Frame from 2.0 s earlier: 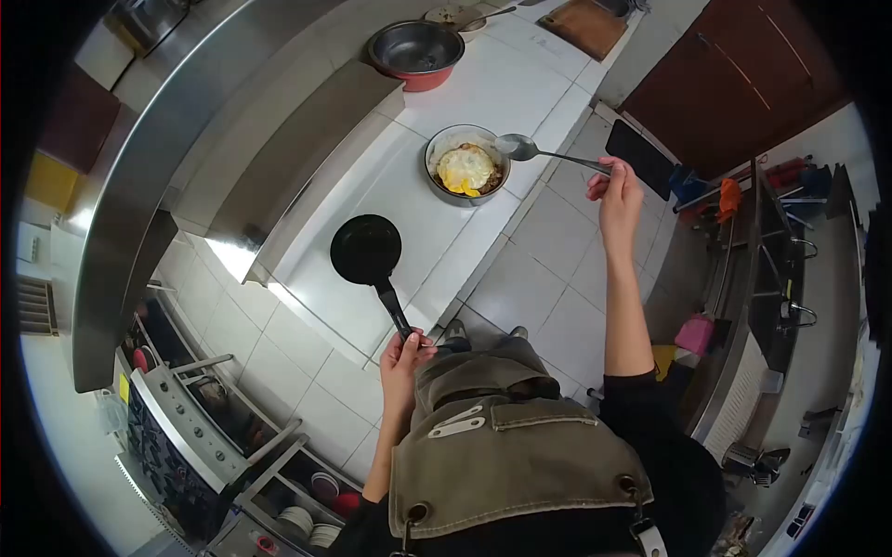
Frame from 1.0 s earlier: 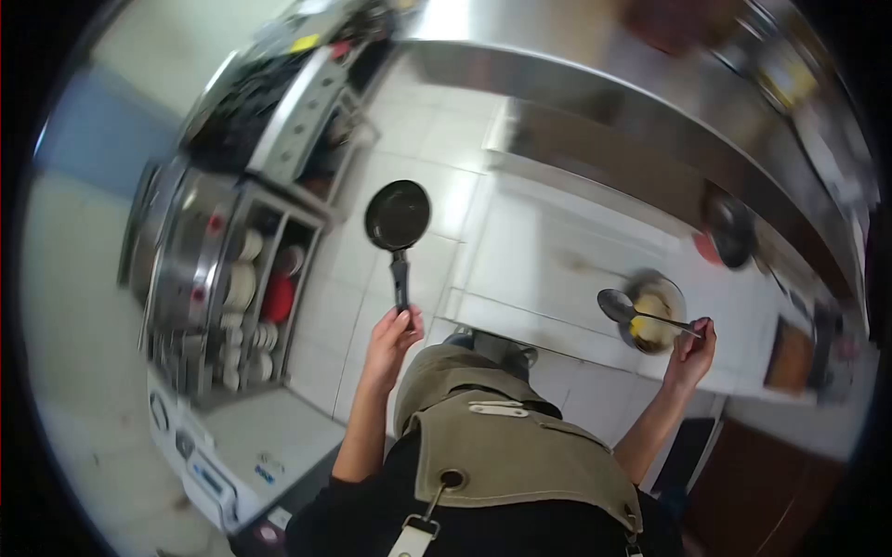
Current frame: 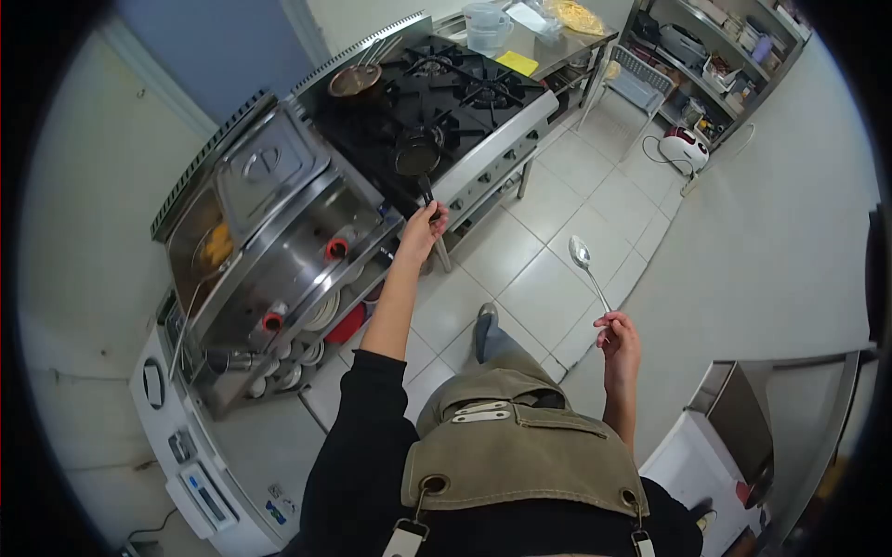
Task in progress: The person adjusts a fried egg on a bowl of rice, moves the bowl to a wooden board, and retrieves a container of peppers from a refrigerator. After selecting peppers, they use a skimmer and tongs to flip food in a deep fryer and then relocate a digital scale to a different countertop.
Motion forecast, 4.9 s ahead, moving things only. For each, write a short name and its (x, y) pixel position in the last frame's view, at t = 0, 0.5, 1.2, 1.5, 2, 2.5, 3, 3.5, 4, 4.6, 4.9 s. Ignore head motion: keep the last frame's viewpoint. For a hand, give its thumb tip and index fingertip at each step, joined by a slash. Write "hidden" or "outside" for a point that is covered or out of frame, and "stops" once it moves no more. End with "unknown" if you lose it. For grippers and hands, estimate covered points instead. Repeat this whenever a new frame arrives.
small black frying pan: (417, 159) (419, 128) (415, 130) (415, 130) (415, 130) (415, 130) (415, 130) hidden hidden hidden hidden
long metal spoon: (594, 283) (501, 123) (449, 121) (449, 106) (457, 43) hidden hidden hidden hidden hidden hidden
left hand: (433, 202)/(440, 205) (442, 160)/(448, 162) (444, 242)/(449, 243) (423, 265)/(425, 267) (434, 338)/(440, 343) (456, 336)/(464, 343) (388, 368)/(392, 375) (407, 330)/(407, 335) (554, 532)/(546, 527) (704, 537)/(705, 536) (703, 536)/(704, 536)
right hand: (616, 320)/(607, 315) (530, 146)/(521, 144) (469, 144)/(467, 140) (476, 120)/(470, 120) (467, 46)/(461, 47) (450, 31)/(447, 38) (538, 119)/(541, 111) (551, 395)/(561, 383) outside (684, 556)/(683, 554) (684, 547)/(683, 547)

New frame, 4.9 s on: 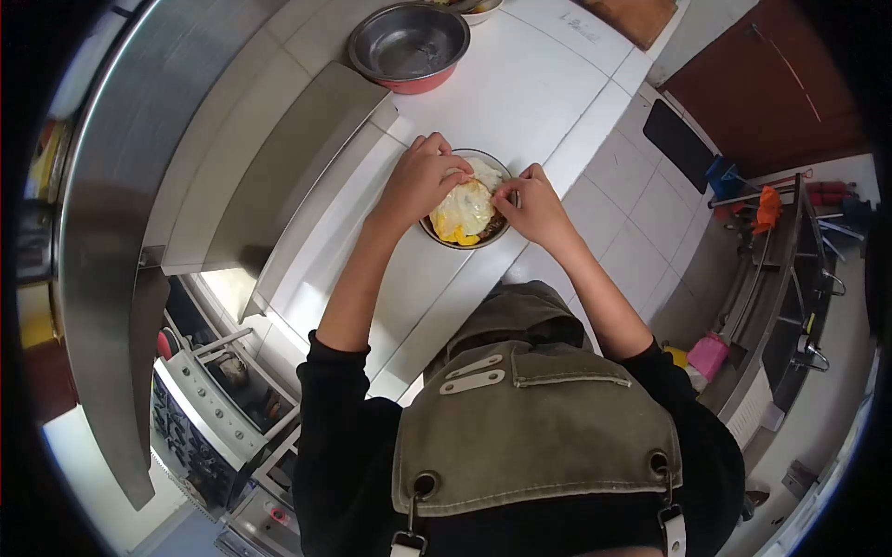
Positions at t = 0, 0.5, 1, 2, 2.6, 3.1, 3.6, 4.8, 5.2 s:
fried egg: (461, 210) (460, 202) (459, 196) (459, 196) (462, 195) (460, 199) (463, 200) (466, 203) (476, 196)
left hand: (461, 177)/(464, 172) (441, 188)/(439, 175) (443, 222)/(440, 206) (459, 232)/(456, 219) (473, 235)/(466, 227) (411, 202)/(411, 194) (434, 180)/(442, 172) (388, 242)/(388, 226) (404, 197)/(414, 176)
right hand: (498, 202)/(502, 198) (482, 171)/(488, 169) (489, 223)/(496, 205) (523, 209)/(515, 203) (507, 239)/(499, 225) (503, 167)/(493, 159) (490, 180)/(489, 173) (596, 223)/(605, 202) (516, 172)/(514, 145)

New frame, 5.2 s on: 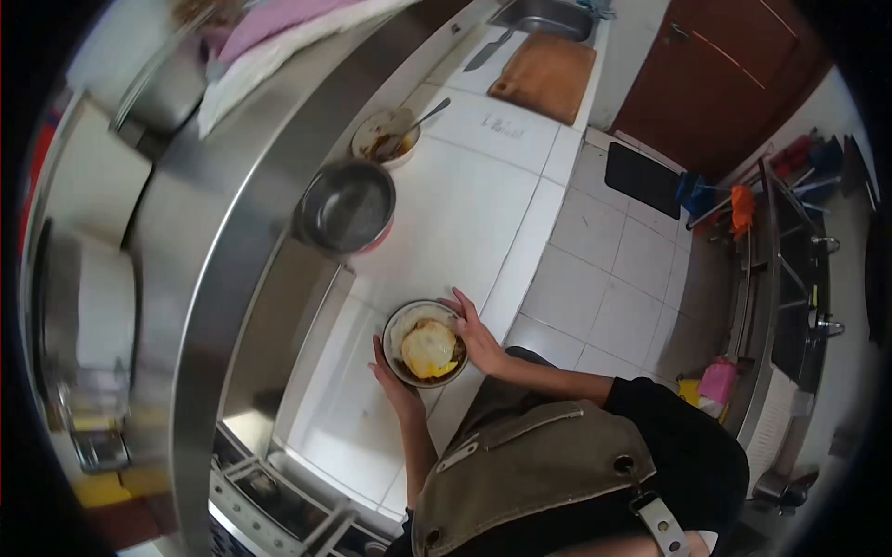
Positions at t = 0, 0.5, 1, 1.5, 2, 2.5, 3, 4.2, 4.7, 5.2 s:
bowl of rice and meat: (425, 343) (553, 157) (559, 67) (552, 67) hidden hidden hidden hidden hidden hidden
fried egg: (428, 350) (556, 161) (561, 68) (556, 67) hidden hidden hidden hidden hidden hidden
left hand: (370, 361)/(378, 335) (493, 159)/(495, 159) (517, 74)/(518, 83) (561, 167)/(562, 160) outside outside outside outside outside outside
right hand: (457, 320)/(453, 291) (599, 150)/(587, 144) (589, 69)/(583, 70) (598, 170)/(600, 167) (517, 334)/(514, 328) (474, 461)/(473, 456) outside (526, 490)/(528, 481) outside outside

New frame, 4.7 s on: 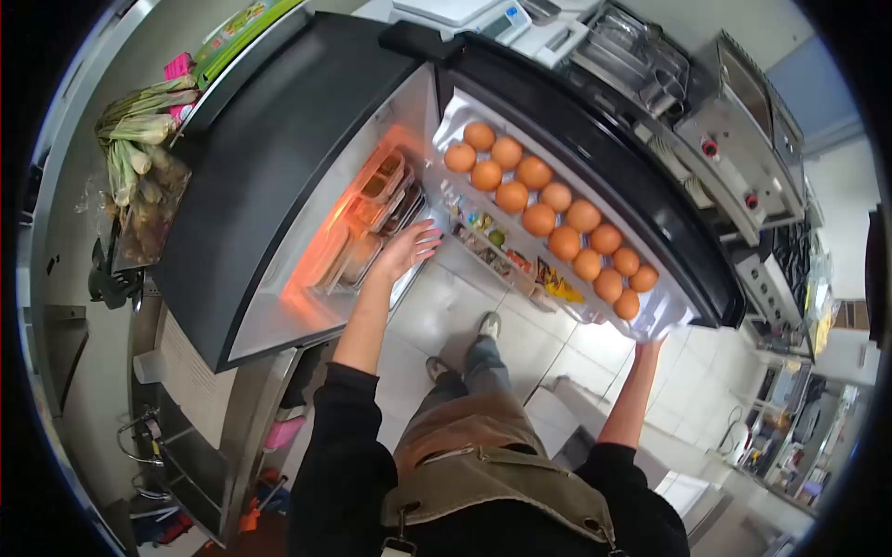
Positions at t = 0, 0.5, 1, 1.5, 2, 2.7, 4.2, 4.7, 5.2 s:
black refrigerator door: (585, 195) (575, 173) (577, 167) (570, 196) stops
four-compartment pepper container: (376, 191) (385, 182) (381, 196) (409, 300) (328, 332) (221, 224) (238, 210) stops
clear lid with white clips: (375, 188) (383, 179) (379, 193) (406, 298) (311, 344) (196, 227) (83, 220) stops
left hand: (425, 226)/(434, 224) (374, 187)/(383, 189) (371, 210)/(373, 207) (401, 346)/(408, 333) (283, 403)/(268, 365) (174, 280)/(183, 289) (97, 227)/(99, 229) (95, 216)/(99, 214) (92, 219)/(94, 221)
right hand: (666, 306)/(662, 297) (670, 290)/(664, 285) (671, 282)/(665, 278) (584, 298)/(566, 307) (454, 227)/(424, 176) (287, 138)/(312, 110) (230, 131)/(238, 107) (202, 265)/(196, 245) (212, 248)/(201, 231)

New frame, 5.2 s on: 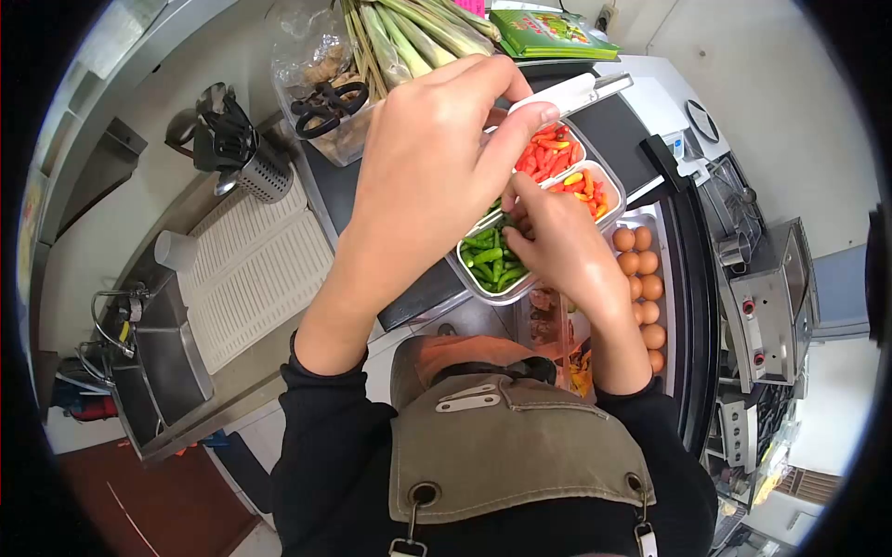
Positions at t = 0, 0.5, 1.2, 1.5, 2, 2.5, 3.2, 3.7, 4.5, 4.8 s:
four-compartment pepper container: (521, 203) (521, 203) (521, 203) (521, 203) (521, 203) (530, 184) (541, 193) (535, 197) (533, 190) (525, 182)
clear lid with white clips: (537, 106) (533, 96) (588, 148) (569, 183) (555, 191) (521, 180) (541, 187) (535, 192) (533, 185) (525, 175)
few green chili peppers: hidden (490, 259) (629, 188) (652, 196) (675, 192) (639, 161) (635, 126) (626, 134) (629, 133) (630, 141)
left hand: (534, 109)/(510, 104) (523, 101)/(498, 97) (590, 185)/(575, 173) (598, 260)/(591, 248) (605, 267)/(600, 256) (602, 274)/(611, 238) (455, 213)/(457, 230) (449, 224)/(451, 236) (448, 221)/(450, 228) (423, 198)/(414, 195)
right hand: (518, 224)/(522, 204) (491, 265)/(485, 247) (649, 178)/(624, 148) (669, 184)/(654, 167) (686, 177)/(675, 169) (638, 136)/(623, 144) (630, 123)/(615, 131) (623, 131)/(610, 139) (622, 130)/(610, 135) (621, 136)/(610, 147)

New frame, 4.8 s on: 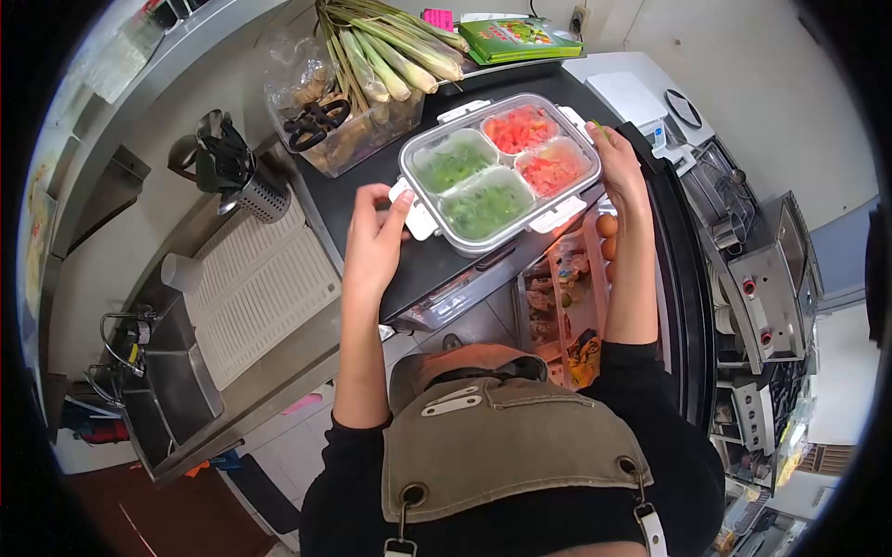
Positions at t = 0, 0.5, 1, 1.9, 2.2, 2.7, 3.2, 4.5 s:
black refrigerator door: (666, 292) (666, 292) (666, 292) (666, 292) (666, 292) (666, 292) (666, 292) (660, 322)
four-compartment pepper container: (499, 175) (491, 171) (500, 177) (485, 192) (493, 210) (521, 245) (535, 316) hidden
clear lid with white clips: (499, 170) (490, 168) (498, 173) (492, 187) (508, 208) (540, 248) (539, 314) hidden
few green chili peppers: (598, 128) (595, 138) (574, 137) (628, 206) (625, 221) (702, 277) (784, 329) (744, 418)
left hand: (405, 196)/(398, 196) (473, 217)/(377, 178) (487, 142)/(471, 101) (426, 205)/(374, 166) (466, 263)/(364, 268) (522, 329)/(505, 296) (524, 358)/(521, 344) (540, 397)/(538, 393)
right hand: (589, 125)/(581, 136) (589, 136)/(574, 142) (564, 134)/(563, 125) (624, 204)/(599, 197) (621, 225)/(598, 226) (708, 269)/(687, 271) (786, 330)/(774, 328) (753, 409)/(747, 391)

